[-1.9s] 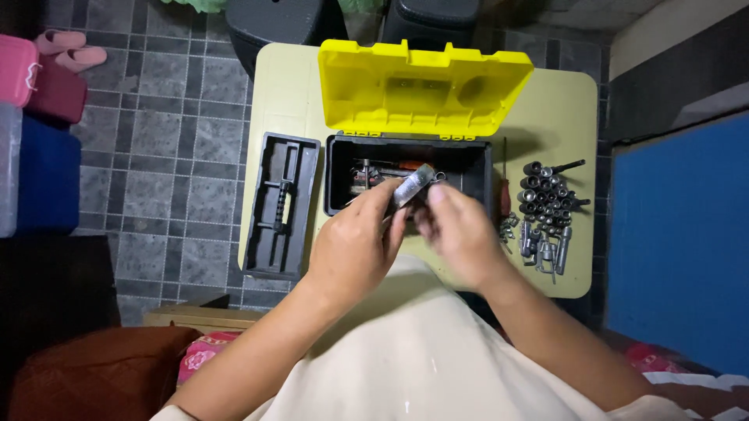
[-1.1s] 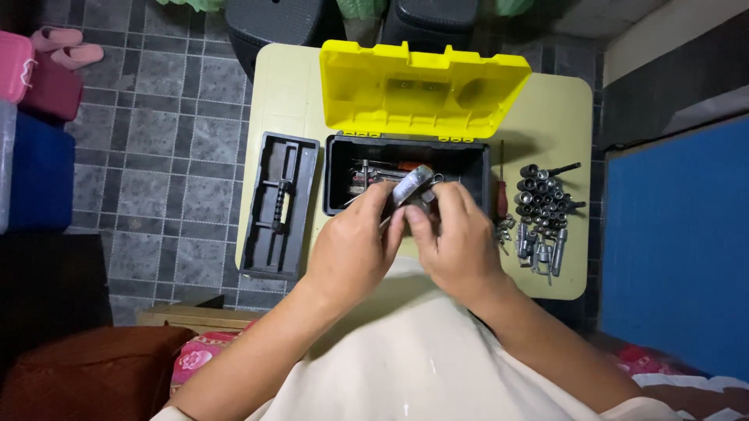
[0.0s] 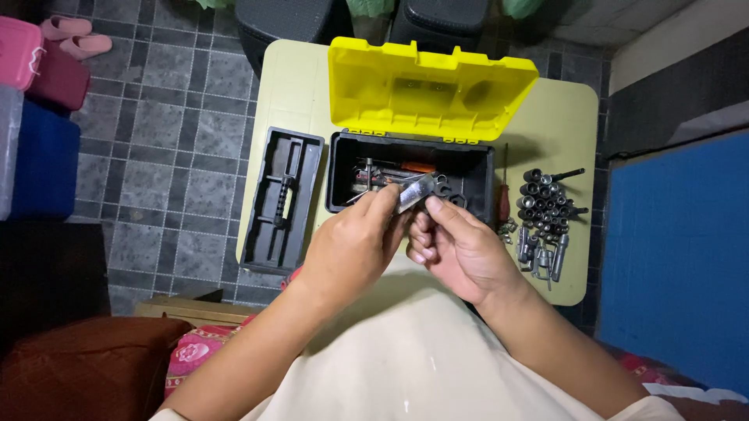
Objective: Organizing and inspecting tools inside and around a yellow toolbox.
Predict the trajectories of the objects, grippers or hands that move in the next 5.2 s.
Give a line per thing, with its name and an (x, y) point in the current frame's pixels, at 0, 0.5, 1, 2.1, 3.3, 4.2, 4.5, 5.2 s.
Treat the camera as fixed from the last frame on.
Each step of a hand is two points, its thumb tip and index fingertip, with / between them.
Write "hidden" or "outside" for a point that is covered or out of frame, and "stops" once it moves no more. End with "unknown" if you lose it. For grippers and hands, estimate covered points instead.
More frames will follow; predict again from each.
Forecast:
ratchet wrench with red and black handle: (413, 193) (408, 193) (428, 213) (407, 212) (342, 210) (322, 203) (322, 198) (380, 198)
left hand: (404, 219)/(394, 186) (401, 204)/(404, 202) (419, 237)/(417, 216) (401, 238)/(392, 207) (328, 230)/(327, 203) (303, 219)/(300, 189) (309, 219)/(305, 192) (369, 218)/(368, 190)
right hand: (436, 201)/(426, 226) (438, 215)/(429, 210) (444, 253)/(462, 220) (433, 238)/(441, 224) (414, 188)/(411, 190) (343, 212)/(332, 229) (336, 210)/(347, 222) (390, 209)/(385, 227)

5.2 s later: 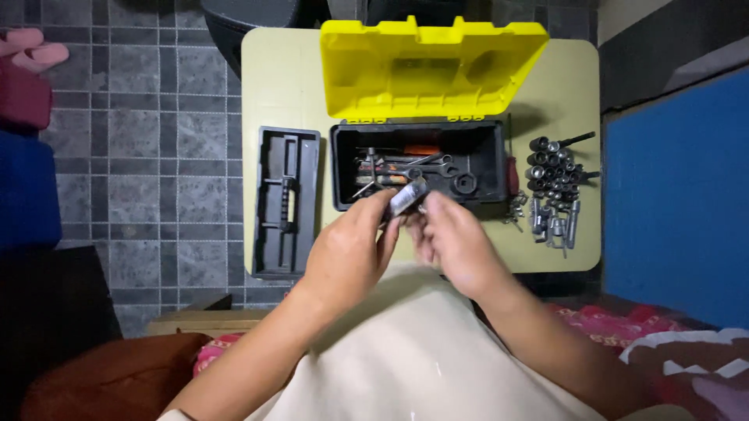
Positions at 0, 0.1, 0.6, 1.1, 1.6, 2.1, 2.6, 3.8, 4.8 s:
ratchet wrench with red and black handle: (406, 199) (420, 195) (466, 200) (493, 197) (476, 214) (478, 187) (476, 194) (460, 223) (471, 253)
left hand: (398, 222)/(393, 193) (411, 218)/(405, 190) (470, 224)/(463, 198) (490, 226)/(484, 200) (492, 228)/(475, 206) (443, 170)/(450, 163) (446, 215)/(439, 149) (445, 166)/(438, 178) (465, 263)/(466, 251)
right hand: (417, 208)/(413, 227) (433, 205)/(438, 208) (488, 205)/(484, 227) (512, 195)/(511, 222) (510, 201)/(482, 193) (514, 209)/(498, 204) (523, 222)/(515, 226) (487, 275)/(474, 254) (482, 258)/(477, 253)

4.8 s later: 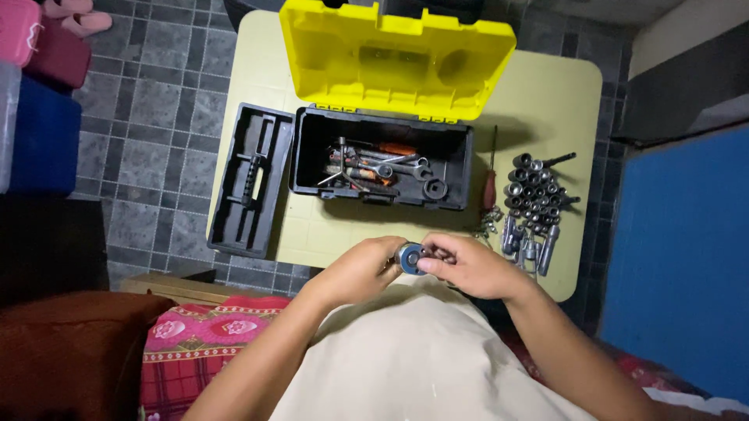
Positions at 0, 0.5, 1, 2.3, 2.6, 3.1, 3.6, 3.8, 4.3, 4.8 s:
ratchet wrench with red and black handle: (411, 258) (445, 243) (413, 229) (430, 247) (432, 246) (428, 186) (444, 212) (432, 217) (437, 207) (420, 226)
black socket: (513, 202) (513, 202) (513, 202) (451, 218) (451, 225) hidden hidden hidden hidden hidden
left hand: (401, 267)/(405, 255) (431, 258)/(441, 230) (396, 173)/(422, 188) (422, 252)/(418, 224) (424, 257)/(423, 225) (410, 198)/(392, 177) (433, 234)/(440, 224) (408, 212)/(408, 195) (411, 242)/(407, 236) (388, 198)/(400, 185)
right hand: (422, 265)/(421, 261) (444, 252)/(446, 247) (528, 229)/(529, 219) (479, 220)/(466, 193) (471, 231)/(456, 208) (421, 229)/(415, 202) (460, 220)/(461, 203) (453, 252)/(458, 233) (477, 220)/(459, 192) (445, 291)/(430, 228)

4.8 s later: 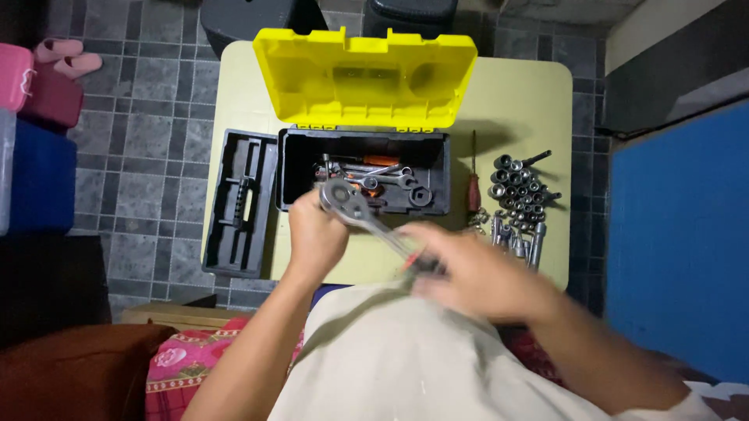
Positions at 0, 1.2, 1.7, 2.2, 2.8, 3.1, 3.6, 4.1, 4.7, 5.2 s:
ratchet wrench with red and black handle: (384, 233) (387, 262) (347, 256) (392, 263) (392, 229) (383, 235) (402, 212) (414, 244) (410, 229) (405, 226)
black socket: hidden hidden hidden hidden hidden hidden hidden (369, 199) (365, 214) (374, 222)
left hand: (352, 208)/(362, 195) (355, 227)/(353, 220) (342, 197)/(334, 187) (365, 236)/(362, 229) (373, 228)/(373, 217) (380, 236)/(379, 234) (378, 230)/(379, 226) (380, 211)/(369, 198) (380, 226)/(375, 208) (386, 241)/(377, 208)
right hand: (409, 294)/(395, 235) (430, 273)/(400, 273) (360, 327)/(348, 282) (410, 259)/(385, 268) (407, 258)/(391, 236) (397, 254)/(394, 232) (421, 229)/(415, 214) (407, 256)/(400, 246) (416, 253)/(411, 243) (404, 255)/(406, 224)

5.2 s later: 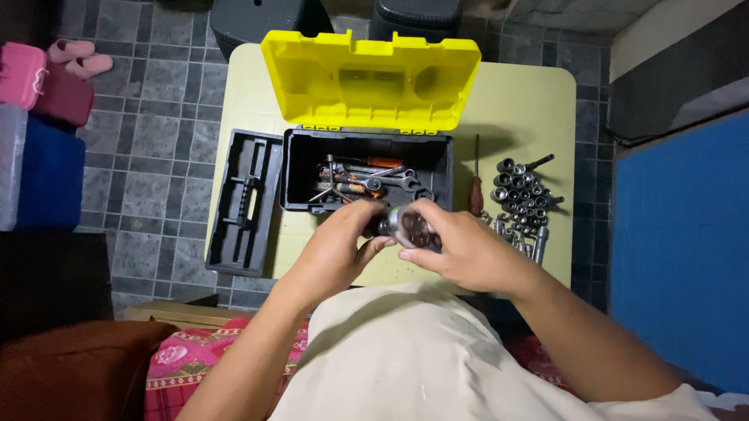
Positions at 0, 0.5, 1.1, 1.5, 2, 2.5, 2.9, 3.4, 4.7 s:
ratchet wrench with red and black handle: (410, 229) (411, 236) (407, 236) (397, 232) (382, 204) (365, 222) (370, 264) (430, 261) (469, 201)
black socket: (379, 225) (388, 237) (385, 236) (379, 231) (359, 205) (346, 198) (318, 176) (321, 214) (421, 253)
left hand: (391, 243)/(383, 211) (390, 249)/(389, 220) (387, 255)/(392, 225) (380, 249)/(387, 222) (354, 224)/(354, 197) (333, 210)/(327, 179) (322, 182)/(316, 171) (317, 217)/(325, 223) (449, 265)/(439, 250)
right hand: (408, 258)/(411, 227) (399, 260)/(409, 232) (396, 257)/(396, 222) (381, 257)/(386, 219) (355, 213)/(372, 184) (359, 208)/(357, 191) (387, 228)/(379, 207) (421, 208)/(431, 216) (482, 156)/(480, 152)

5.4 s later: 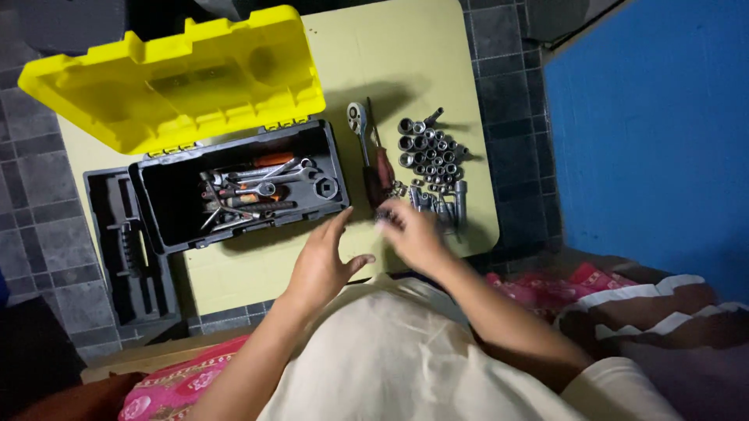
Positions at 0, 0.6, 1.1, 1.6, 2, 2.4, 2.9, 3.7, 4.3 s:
black socket: (384, 216) (404, 173) (404, 170) stops
Y-shaped three-way socket wrench: (221, 207) (221, 207) (221, 207) (221, 207) (202, 200) (213, 212) (236, 268) (252, 266) (192, 267)
left hand: (368, 257)/(347, 207) (305, 271)/(293, 254) (205, 260)/(163, 233) (170, 270)/(144, 246) (139, 280)/(129, 264) (135, 258)/(126, 232) (205, 284)/(198, 267) (244, 262)/(249, 254) (190, 254)/(200, 257)
right hand: (381, 226)/(382, 210) (398, 184)/(402, 169) (294, 193)/(294, 186) (198, 210)/(201, 200) (207, 210)/(211, 196) (205, 228)/(212, 233) (261, 270)/(251, 275) (376, 211)/(369, 203) (217, 306)/(208, 273)

